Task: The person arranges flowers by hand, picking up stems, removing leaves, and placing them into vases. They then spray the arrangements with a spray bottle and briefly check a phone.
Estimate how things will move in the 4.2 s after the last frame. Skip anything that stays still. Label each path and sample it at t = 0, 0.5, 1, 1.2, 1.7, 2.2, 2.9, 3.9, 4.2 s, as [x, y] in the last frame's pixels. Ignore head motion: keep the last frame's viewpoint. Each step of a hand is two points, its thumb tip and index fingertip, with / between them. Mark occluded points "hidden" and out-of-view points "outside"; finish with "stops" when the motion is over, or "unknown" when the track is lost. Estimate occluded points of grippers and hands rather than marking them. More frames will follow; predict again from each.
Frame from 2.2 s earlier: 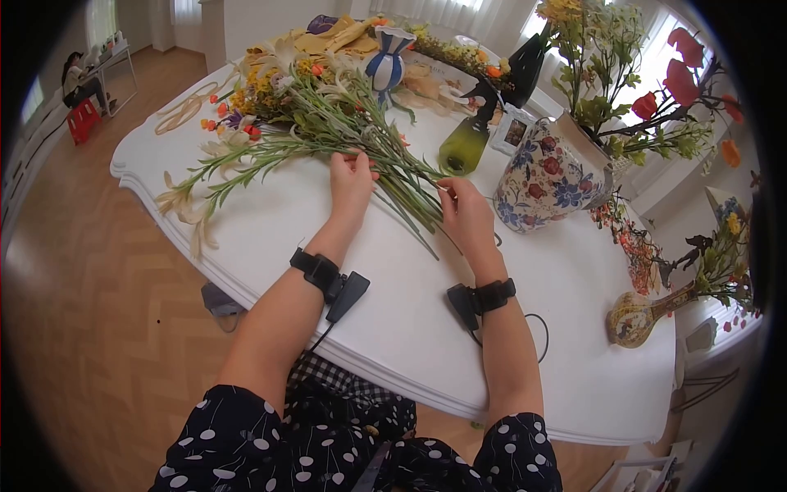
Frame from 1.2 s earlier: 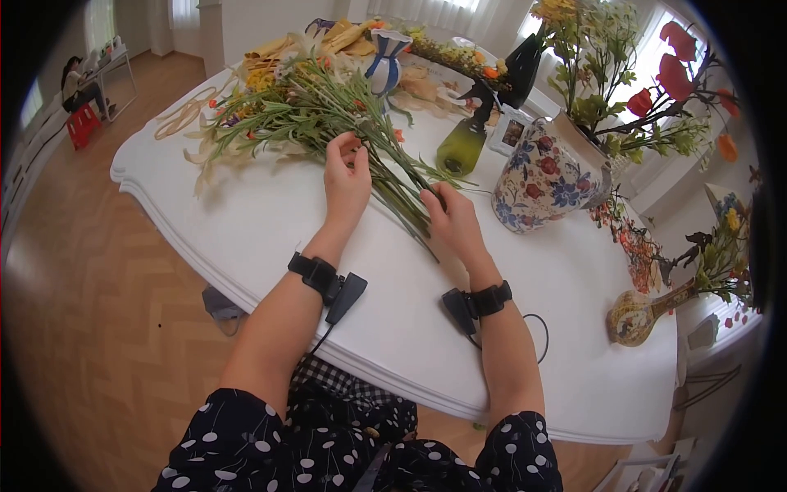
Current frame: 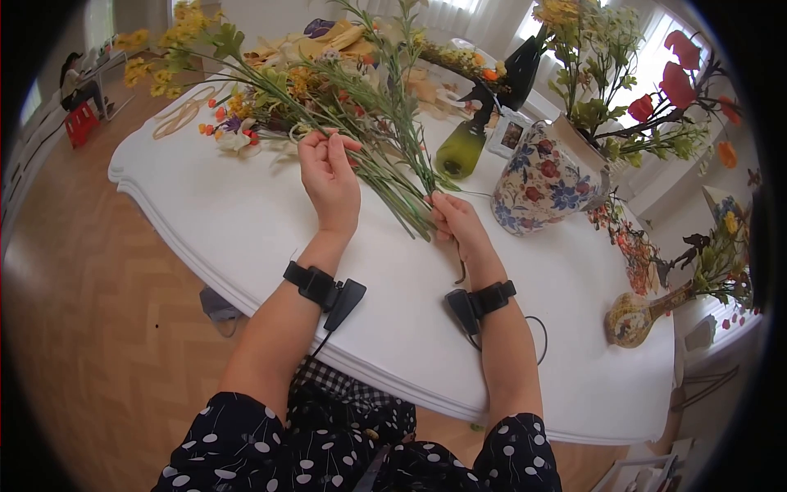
yellow flower stem: [268, 98] [286, 86] [320, 102] [320, 64] outside outside [563, 25] [562, 41] [574, 37]
cream lily stem with narrow leaves: [400, 98] [349, 110] [350, 154] [327, 149] stops
left hand: [336, 136]/[336, 134] [363, 137]/[361, 140] [369, 135]/[366, 143] [373, 101]/[367, 106] outside [592, 61]/[585, 59] [563, 83]/[564, 85] [565, 103]/[558, 104] [572, 85]/[561, 85]
right hand: [435, 192]/[425, 202] [426, 205]/[430, 208] [445, 197]/[439, 208] [447, 200]/[440, 208] [446, 199]/[440, 213] stops

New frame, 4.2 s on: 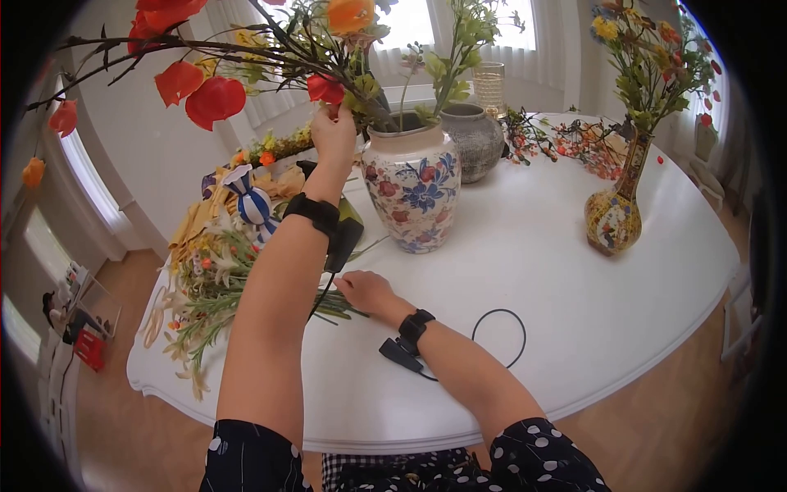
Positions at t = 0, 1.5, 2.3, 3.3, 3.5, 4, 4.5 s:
cream lily stem with narrow leaves: [225, 310] [225, 310] [225, 310] [214, 321] [214, 321] [214, 319] [207, 315]
branching white lily stem: hidden [240, 281] [240, 281] [240, 281] [241, 278] [249, 260] [224, 271]
left hand: [343, 103]/[341, 109] [269, 284]/[282, 293] [292, 292]/[300, 291] [289, 287]/[292, 288] [293, 291]/[291, 287] [272, 283]/[279, 285] [255, 285]/[260, 279]
right hand: [336, 280]/[347, 290] [331, 283]/[343, 285] [316, 284]/[317, 280] [313, 294]/[316, 288] [316, 282]/[320, 279] [318, 270]/[321, 266] [311, 284]/[313, 280]

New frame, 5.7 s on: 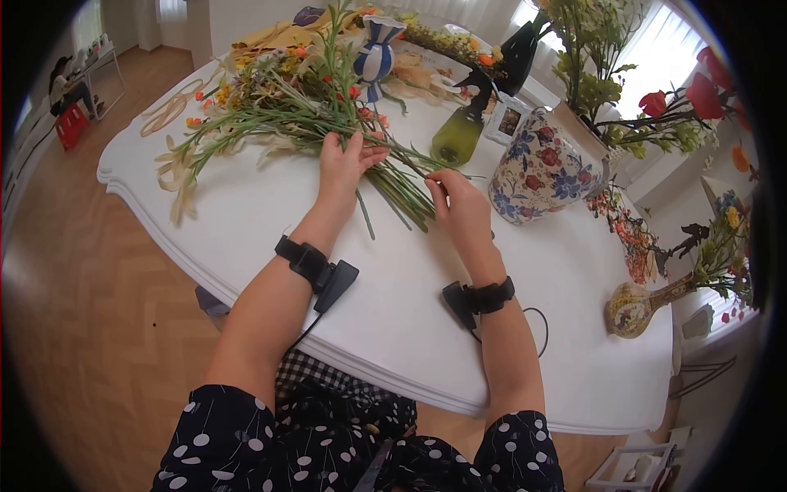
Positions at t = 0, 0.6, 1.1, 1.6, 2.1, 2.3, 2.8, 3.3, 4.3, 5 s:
branching white lily stem: [338, 86] [346, 97] [334, 90] [328, 95] [341, 93] [344, 93] [340, 96] [335, 93] [344, 89] [339, 106]
dark branch with red-orange blossoms: [371, 123] [368, 124] [368, 122] [370, 118] [372, 119] [374, 121] [371, 121] [373, 134] [401, 119] [388, 132]
left hand: [360, 130]/[361, 128] [363, 132]/[358, 139] [348, 123]/[355, 132] [346, 118]/[357, 124] [360, 125]/[365, 129] [365, 127]/[368, 130] [359, 123]/[370, 122] [339, 111]/[363, 104] [359, 131]/[363, 141] [376, 147]/[387, 143]
right hand: [433, 182]/[435, 180] [420, 195]/[423, 194] [411, 204]/[416, 200] [417, 202]/[421, 197] [417, 202]/[420, 189] [408, 192]/[409, 165] [405, 196]/[390, 173] [419, 193]/[402, 175] [460, 159]/[454, 149] [460, 169]/[451, 167]

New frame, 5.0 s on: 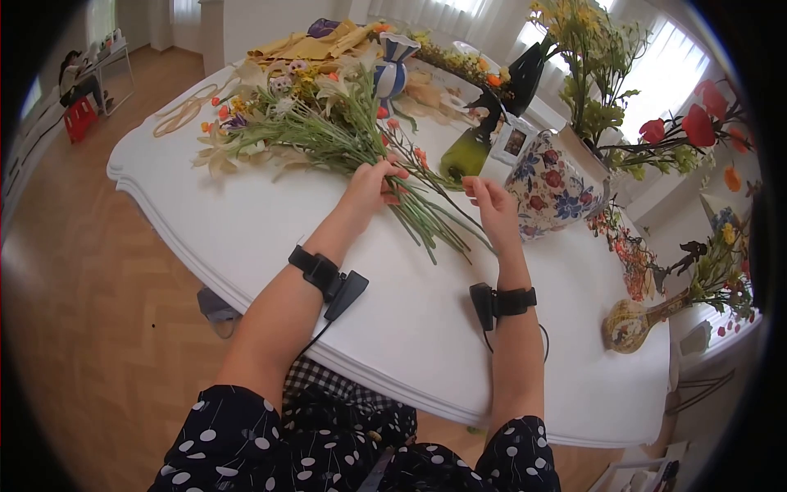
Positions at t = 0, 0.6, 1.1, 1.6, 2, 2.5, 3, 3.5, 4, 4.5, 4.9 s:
cream lily stem with narrow leaves: [314, 145] [318, 135] [320, 136] [316, 139] [327, 167] stops
branching white lily stem: [359, 123] [366, 122] [404, 113] [465, 73] [462, 83] [378, 133] [454, 111] [433, 91] [407, 136] [410, 127] [411, 140]
left hand: [393, 164]/[402, 160] [392, 169]/[405, 155] [394, 171]/[405, 155] [389, 176]/[398, 163] [404, 182]/[408, 213] [442, 205]/[457, 183] [485, 167]/[488, 166] [513, 181]/[517, 166] [482, 172]/[474, 150] [520, 177]/[520, 137] [503, 188]/[505, 165]
right hand: [471, 188]/[461, 186] [424, 208]/[404, 215] [447, 191]/[432, 200] [488, 178]/[470, 183] [486, 186]/[469, 191] [479, 251]/[468, 255] [502, 257]/[491, 258] [519, 253]/[514, 252] [532, 249]/[532, 250] [527, 245]/[526, 246] [517, 251]/[518, 244]

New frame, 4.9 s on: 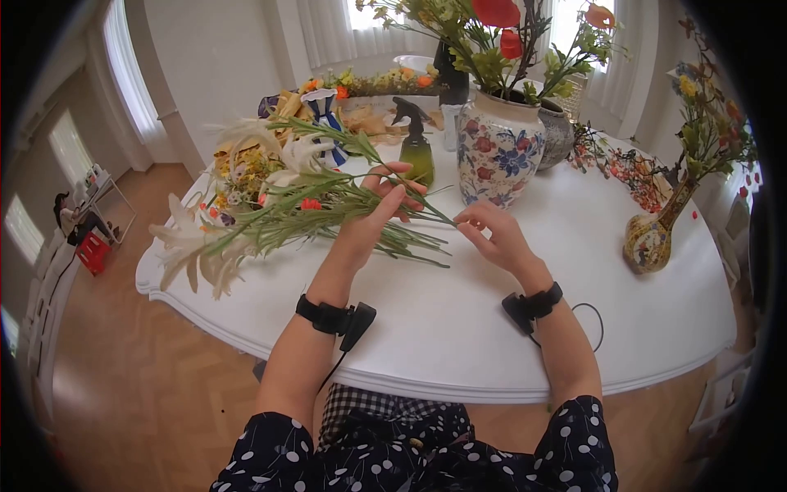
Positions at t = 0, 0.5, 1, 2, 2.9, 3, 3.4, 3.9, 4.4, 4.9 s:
branching white lily stem: [320, 184] [388, 223] [587, 211] [706, 148] [635, 49] [625, 45] [566, 55] [548, 73] stops
left hand: [399, 184]/[402, 163] [444, 233]/[450, 210] [524, 227]/[530, 197] [538, 77]/[489, 64] [457, 55]/[471, 62] [455, 55]/[469, 62] [456, 55]/[470, 63] [457, 65]/[465, 70] [384, 148]/[390, 148] [358, 202]/[366, 198]
right hand: [462, 227]/[462, 220] [437, 231]/[442, 174] [516, 217]/[530, 184] [681, 130]/[661, 123] [615, 41]/[602, 48] [604, 37]/[593, 46] [544, 68]/[545, 80] [539, 99]/[533, 100] [544, 145]/[542, 145] [406, 214]/[406, 204]

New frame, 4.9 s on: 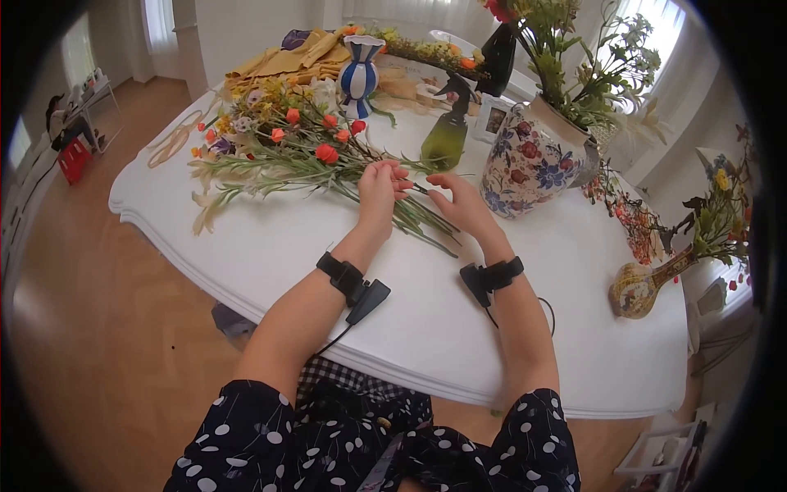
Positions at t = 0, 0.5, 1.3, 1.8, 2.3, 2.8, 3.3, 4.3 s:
dark branch with red-orange blossoms: [350, 148] [362, 149] [383, 117] [464, 61] [379, 131] [380, 125] [363, 128] [408, 96]
left hand: [386, 164]/[394, 162] [390, 175]/[391, 174] [376, 161]/[369, 151] [389, 167]/[397, 162] [402, 156]/[407, 146] [409, 157]/[412, 151] [399, 153]/[403, 144] [385, 164]/[393, 163]
right hand: [432, 192]/[432, 181] [433, 183]/[433, 176] [459, 168]/[458, 158] [510, 147]/[510, 141] [456, 171]/[454, 165] [446, 189]/[443, 186] [437, 186]/[433, 183] [448, 163]/[444, 160]

